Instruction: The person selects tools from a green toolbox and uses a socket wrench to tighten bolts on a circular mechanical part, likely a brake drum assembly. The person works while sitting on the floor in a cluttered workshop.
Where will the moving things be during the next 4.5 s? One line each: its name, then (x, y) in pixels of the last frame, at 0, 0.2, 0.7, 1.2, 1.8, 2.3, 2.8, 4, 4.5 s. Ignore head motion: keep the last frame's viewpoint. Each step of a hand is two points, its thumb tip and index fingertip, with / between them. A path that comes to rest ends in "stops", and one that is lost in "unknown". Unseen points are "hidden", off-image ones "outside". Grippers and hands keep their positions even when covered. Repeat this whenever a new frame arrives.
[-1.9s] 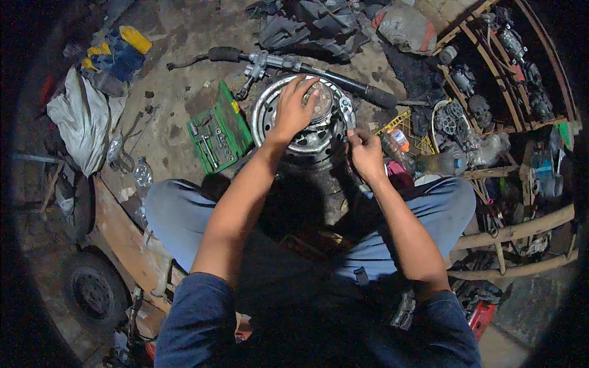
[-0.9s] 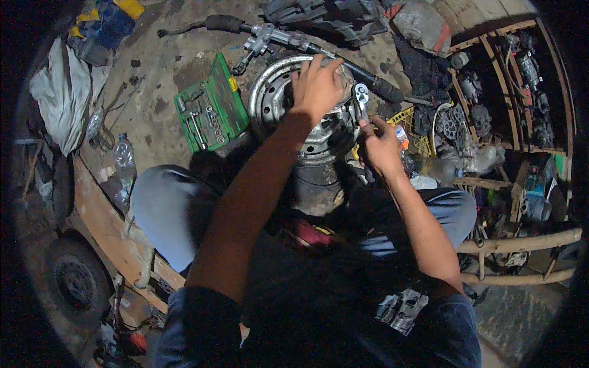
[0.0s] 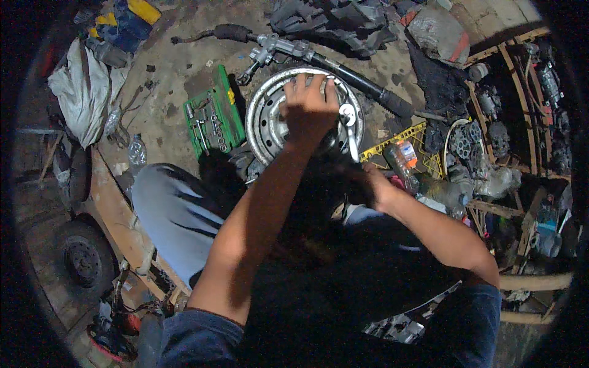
ratchet socket wrench with dark handle: (354, 156) (352, 153) (365, 160) (382, 159) (373, 157) (381, 152) (423, 131) (342, 103) (352, 116)
metal compressor with round pulley: (315, 112) (316, 108) (325, 105) (326, 105) (313, 101) (325, 107) (321, 114) (305, 114) (305, 111)
left hand: (329, 88)/(325, 77) (329, 90)/(324, 80) (323, 92)/(320, 85) (324, 89)/(321, 81) (325, 73)/(318, 67) (325, 129)/(344, 88) (309, 134)/(335, 95) (287, 92)/(297, 90) (300, 82)/(305, 86)
right hand: (341, 164)/(340, 173) (337, 172)/(340, 183) (355, 182)/(352, 187) (374, 169)/(367, 183) (368, 164)/(371, 162) (381, 156)/(381, 159) (423, 135)/(409, 142) (329, 100)/(327, 102) (337, 110)/(335, 108)

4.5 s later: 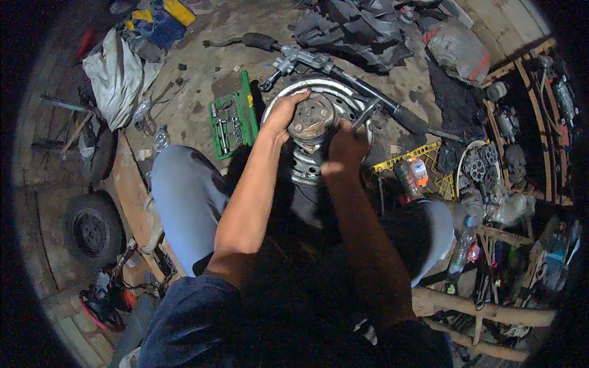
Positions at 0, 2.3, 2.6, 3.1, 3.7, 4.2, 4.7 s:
ratchet socket wrench with dark handle: (357, 125) (330, 170) (310, 168) (329, 181) (334, 185) (350, 189) (357, 186)
metal compressor with round pulley: (313, 118) (334, 120) (336, 119) (327, 122) (326, 127) stops
left hand: (309, 90)/(315, 94) (332, 95)/(327, 88) (334, 95)/(330, 88) (335, 105)/(334, 95) (343, 114)/(334, 102) (347, 119)/(334, 105) (347, 118)/(336, 103)
right hand: (342, 119)/(342, 117) (325, 172)/(333, 177) (305, 162)/(298, 172) (326, 175)/(316, 186) (324, 183)/(313, 185) (336, 197)/(324, 202) (344, 202)/(339, 210)

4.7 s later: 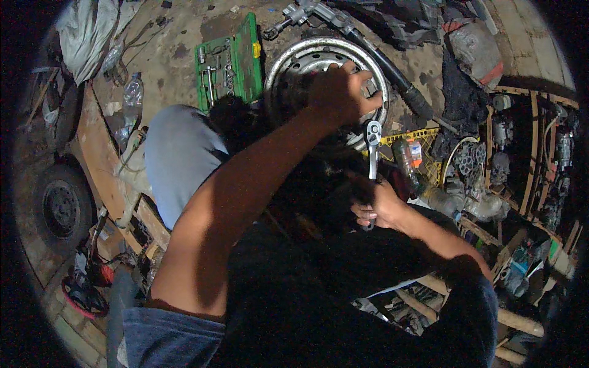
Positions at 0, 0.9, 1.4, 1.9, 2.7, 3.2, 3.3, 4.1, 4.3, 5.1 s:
ratchet socket wrench with dark handle: (374, 171) (377, 166) (375, 163) (343, 149) (321, 152) (234, 149) (232, 149) (246, 141) (261, 144) (265, 152)
metal compressor with round pulley: (350, 99) (348, 92) (345, 97) (338, 94) (330, 85) (283, 96) (278, 98) (270, 99) (274, 99) (259, 116)
left hand: (379, 99)/(367, 77) (379, 89)/(369, 72) (363, 78)/(351, 62) (352, 161)/(342, 144) (326, 157)/(322, 161) (227, 142)/(239, 159) (226, 141)/(238, 158) (251, 155)/(247, 139) (264, 148)/(264, 149) (271, 153)/(273, 160)
right hand: (358, 185)/(353, 193) (361, 165)/(373, 187) (380, 151)/(365, 172) (360, 150)/(352, 147) (373, 92)/(362, 93) (328, 69)/(317, 87) (328, 66)/(318, 86) (334, 47)/(326, 77) (341, 46)/(331, 77) (329, 72)/(319, 86)

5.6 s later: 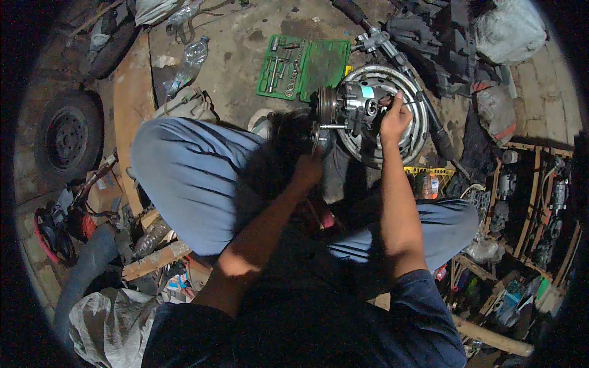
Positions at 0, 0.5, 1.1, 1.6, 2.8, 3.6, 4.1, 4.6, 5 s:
ratchet socket wrench with dark handle: (315, 153) (314, 148) (322, 152) (316, 159) (307, 168) (311, 166) (313, 166) (316, 185) (357, 188)
metal compressor with round pulley: (353, 107) (350, 105) (343, 103) (343, 103) (360, 101) (360, 112) (361, 113) (362, 116) (358, 110)
left hand: (322, 150)/(315, 165) (312, 141)/(322, 165) (319, 139)/(327, 166) (326, 153)/(322, 161) (372, 130)/(372, 95) (357, 143)/(379, 97) (363, 136)/(380, 94) (362, 133)/(382, 94) (337, 91)/(328, 71)
right hand: (398, 93)/(382, 104) (394, 98)/(383, 103) (411, 114)/(405, 123) (329, 165)/(310, 173) (303, 171)/(298, 186) (310, 174)/(304, 187) (311, 167)/(309, 178) (314, 181)/(311, 191) (339, 198)/(346, 203)

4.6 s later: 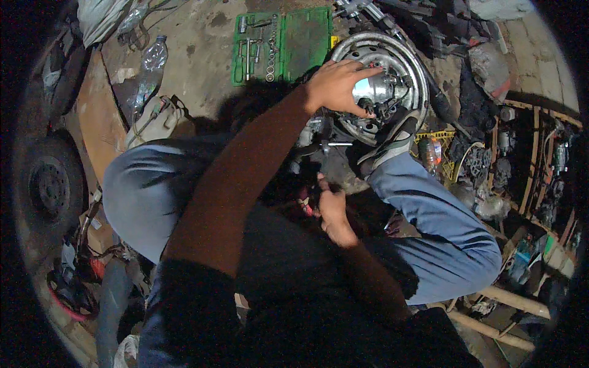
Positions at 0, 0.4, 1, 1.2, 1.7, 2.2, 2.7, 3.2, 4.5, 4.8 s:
ratchet socket wrench with dark handle: (322, 175) (370, 175) (410, 106) (398, 107) (405, 116) (399, 119) (409, 134) (435, 147) (372, 38) (381, 43)
metal compressor with round pulley: (365, 94) (358, 86) (349, 88) (350, 89) (353, 89) (352, 94) (365, 104) (403, 111) (393, 107) (398, 110)
left hand: (367, 114)/(385, 67) (332, 68)/(317, 44) (302, 68)/(317, 71) (290, 69)/(313, 70) (298, 76)/(303, 78) (294, 85)/(303, 80) (310, 90)/(310, 88) (366, 91)/(365, 81) (384, 43)/(375, 49) (388, 41)/(378, 59)
right hand: (321, 172)/(318, 181) (353, 190)/(359, 191) (401, 111)/(410, 111) (392, 106)/(393, 110) (397, 109)/(398, 113) (398, 113)/(397, 119) (410, 124)/(405, 127) (434, 137)/(429, 140) (433, 95)/(428, 99) (427, 98)/(424, 102)

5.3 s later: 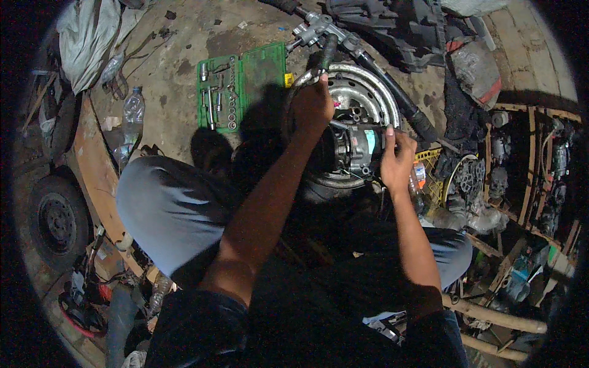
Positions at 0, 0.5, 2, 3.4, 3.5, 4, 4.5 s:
ratchet socket wrench with dark handle: (320, 81) (304, 94) (309, 89) (314, 87) (311, 87) (311, 78) (277, 85)
left hand: (330, 84)/(319, 84) (320, 110)/(311, 95) (319, 90)/(322, 84) (318, 49)/(321, 63) (321, 50)/(317, 59) (311, 26)/(311, 38) (267, 7)/(277, 34)
right hand: (389, 132)/(390, 133) (388, 132)/(388, 133) (378, 142)/(389, 136) (362, 119)/(370, 120) (359, 123)/(368, 121) (360, 134)/(369, 125) (372, 128)/(366, 120)

